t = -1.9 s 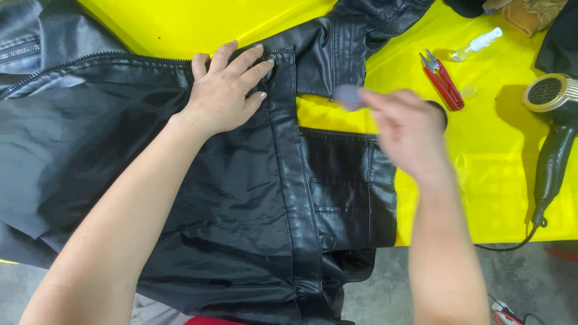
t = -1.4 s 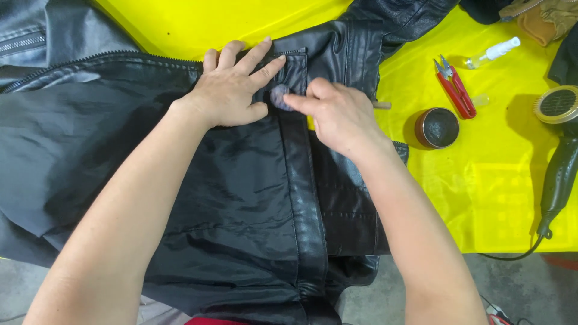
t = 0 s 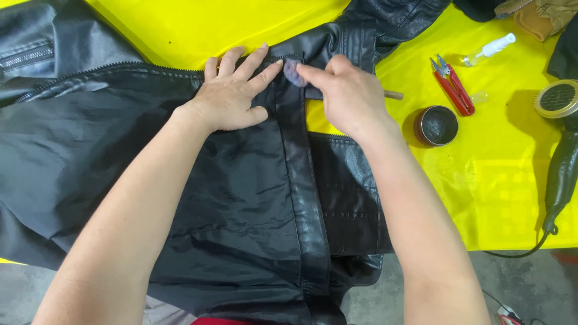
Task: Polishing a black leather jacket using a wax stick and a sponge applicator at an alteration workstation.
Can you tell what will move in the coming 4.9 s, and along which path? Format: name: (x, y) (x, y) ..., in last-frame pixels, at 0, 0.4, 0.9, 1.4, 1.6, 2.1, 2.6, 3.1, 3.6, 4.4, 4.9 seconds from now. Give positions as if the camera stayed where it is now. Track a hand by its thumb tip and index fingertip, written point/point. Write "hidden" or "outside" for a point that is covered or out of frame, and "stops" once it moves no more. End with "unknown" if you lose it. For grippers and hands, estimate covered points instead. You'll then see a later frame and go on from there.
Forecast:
sponge applicator on a wooden stick: (300, 75) (318, 128) (335, 40) (357, 41) (287, 185) (280, 203) (424, 131) (443, 115) (295, 109) (306, 142) (445, 152)
black leather jacket: (201, 179) (201, 179) (207, 175) (207, 176) (208, 174) (207, 176) (211, 171) (206, 176) (206, 175) (208, 177) (201, 180)
left hand: (268, 107)/(283, 63) (270, 97)/(284, 64) (297, 67)/(291, 46) (319, 87)/(313, 85) (322, 71)/(316, 57) (298, 50)/(295, 58) (299, 96)/(307, 69) (296, 68)/(287, 58) (295, 66)/(286, 61) (294, 65)/(287, 60) (307, 98)/(305, 69)
right hand: (322, 91)/(297, 74) (340, 129)/(315, 118) (340, 64)/(340, 47) (358, 75)/(352, 70) (305, 185)/(304, 174) (304, 210)/(298, 200) (431, 159)/(431, 139) (460, 131)/(442, 111) (322, 117)/(289, 108) (341, 153)/(300, 145) (464, 176)/(443, 146)

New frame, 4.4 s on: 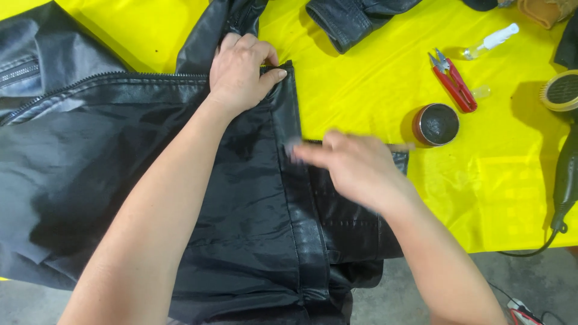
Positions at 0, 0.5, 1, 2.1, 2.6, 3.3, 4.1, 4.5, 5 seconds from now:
sponge applicator on a wooden stick: (296, 150) (442, 155) (444, 133) (452, 135) (305, 160) (312, 224) (301, 208) (298, 132) (395, 155)
black leather jacket: (201, 188) (191, 193) (191, 193) (191, 193) (187, 190) (190, 183) (193, 187) stops
left hand: (283, 69)/(275, 64) (296, 104)/(292, 74) (300, 301)/(318, 256) (302, 304)/(322, 269) (282, 99)/(285, 89) (277, 78)/(267, 62) (281, 72)/(273, 62) (279, 72)/(270, 62) (280, 73)/(269, 61)
right hand: (333, 160)/(290, 153) (463, 180)/(440, 149) (469, 155)/(441, 124) (470, 160)/(448, 127) (324, 168)/(300, 153) (332, 213)/(300, 219) (316, 192)/(287, 195) (314, 140)/(292, 128) (418, 167)/(388, 148)

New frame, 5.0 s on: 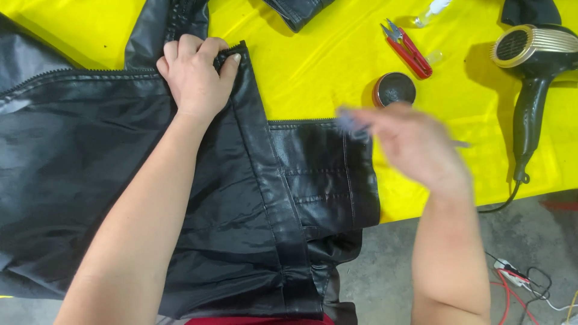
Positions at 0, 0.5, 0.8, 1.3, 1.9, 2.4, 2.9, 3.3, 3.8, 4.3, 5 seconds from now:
sponge applicator on a wooden stick: (354, 121) (397, 95) (398, 97) (329, 94) (233, 124) (235, 92) (242, 89) (246, 113) (254, 104) (243, 78) (358, 126)
left hand: (235, 54)/(222, 44) (235, 54)/(222, 45) (235, 54)/(222, 45) (227, 47)/(227, 47) (227, 47)/(224, 57) (228, 47)/(223, 56) (228, 48)/(223, 55) (229, 46)/(224, 53) stops
right hand: (376, 130)/(347, 116) (416, 102)/(403, 82) (418, 104)/(405, 84) (349, 105)/(333, 82) (248, 123)/(228, 121) (250, 96)/(233, 89) (261, 91)/(241, 81) (261, 109)/(244, 104) (271, 109)/(253, 103) (263, 86)/(241, 74) (377, 143)/(359, 124)

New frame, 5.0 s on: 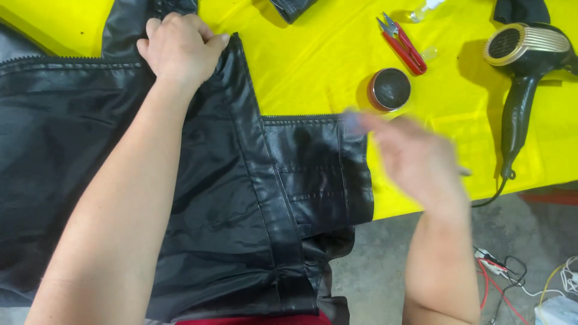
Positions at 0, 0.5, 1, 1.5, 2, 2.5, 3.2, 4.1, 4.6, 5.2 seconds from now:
sponge applicator on a wooden stick: (355, 124) (391, 93) (325, 93) (248, 92) (235, 152) (257, 160) (396, 87) (269, 186) (272, 132) (226, 59)
black leather jacket: (163, 173) (160, 173) (160, 173) (162, 173) (161, 171) (164, 169) (164, 179) (141, 190) (143, 196) (151, 182)
left hand: (222, 33)/(213, 45) (226, 34)/(212, 43) (224, 34)/(214, 43) (235, 55)/(218, 39) (235, 51)/(216, 40) (237, 51)/(216, 39) (266, 227)/(259, 179) (237, 210)/(213, 166) (232, 180)/(216, 148) (215, 117)/(196, 80)
right hand: (375, 142)/(356, 121) (410, 105)/(396, 85) unknown

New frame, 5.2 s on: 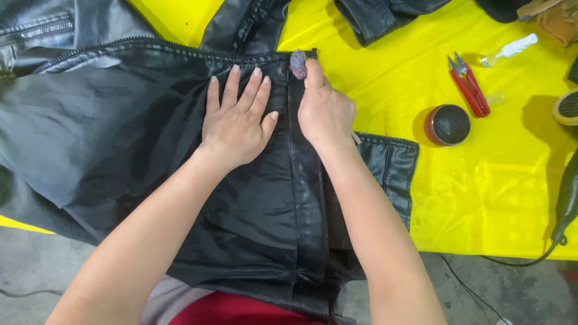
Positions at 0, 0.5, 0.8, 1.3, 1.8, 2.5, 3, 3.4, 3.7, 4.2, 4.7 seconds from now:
sponge applicator on a wooden stick: (300, 66) (300, 65) (300, 65) (300, 64) (300, 65) (301, 65) (301, 65) (300, 63) (296, 103) (299, 119) (301, 118)
left hand: (278, 115)/(268, 79) (276, 113)/(267, 78) (277, 113)/(267, 77) (275, 113)/(266, 78) (276, 113)/(266, 78) (277, 113)/(267, 78) (293, 190)/(285, 149) (288, 193)/(277, 149) (296, 206)/(287, 167) (287, 217)/(271, 171) (265, 225)/(239, 175)
right hand: (302, 86)/(308, 64) (305, 81)/(309, 63) (306, 81)/(309, 63) (306, 82)/(309, 62) (306, 82)/(309, 62) (303, 82)/(309, 62) (305, 82)/(308, 62) (304, 79)/(308, 59) (305, 120)/(307, 98) (310, 137)/(308, 117) (310, 136)/(310, 117)

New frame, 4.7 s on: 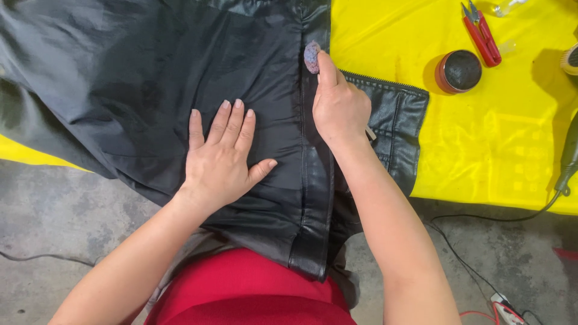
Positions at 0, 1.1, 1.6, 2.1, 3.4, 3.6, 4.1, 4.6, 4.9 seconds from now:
sponge applicator on a wooden stick: (313, 59) (322, 21) (382, 33) (464, 72) (299, 94) (311, 92) (322, 34) (304, 31) (301, 95)
left hand: (275, 163)/(251, 112) (290, 65)/(279, 29) (295, 36)/(295, 24) (295, 32)/(305, 20) (287, 30)/(311, 11) (289, 25)/(312, 7) (300, 69)/(298, 38) (287, 69)/(289, 37) (280, 70)/(290, 35)
right hand: (322, 79)/(323, 58) (325, 41)/(330, 18) (387, 58)/(391, 25) (474, 88)/(472, 68) (317, 93)/(296, 86) (331, 96)/(312, 85) (336, 48)/(327, 32) (321, 41)/(305, 27) (323, 93)/(299, 93)

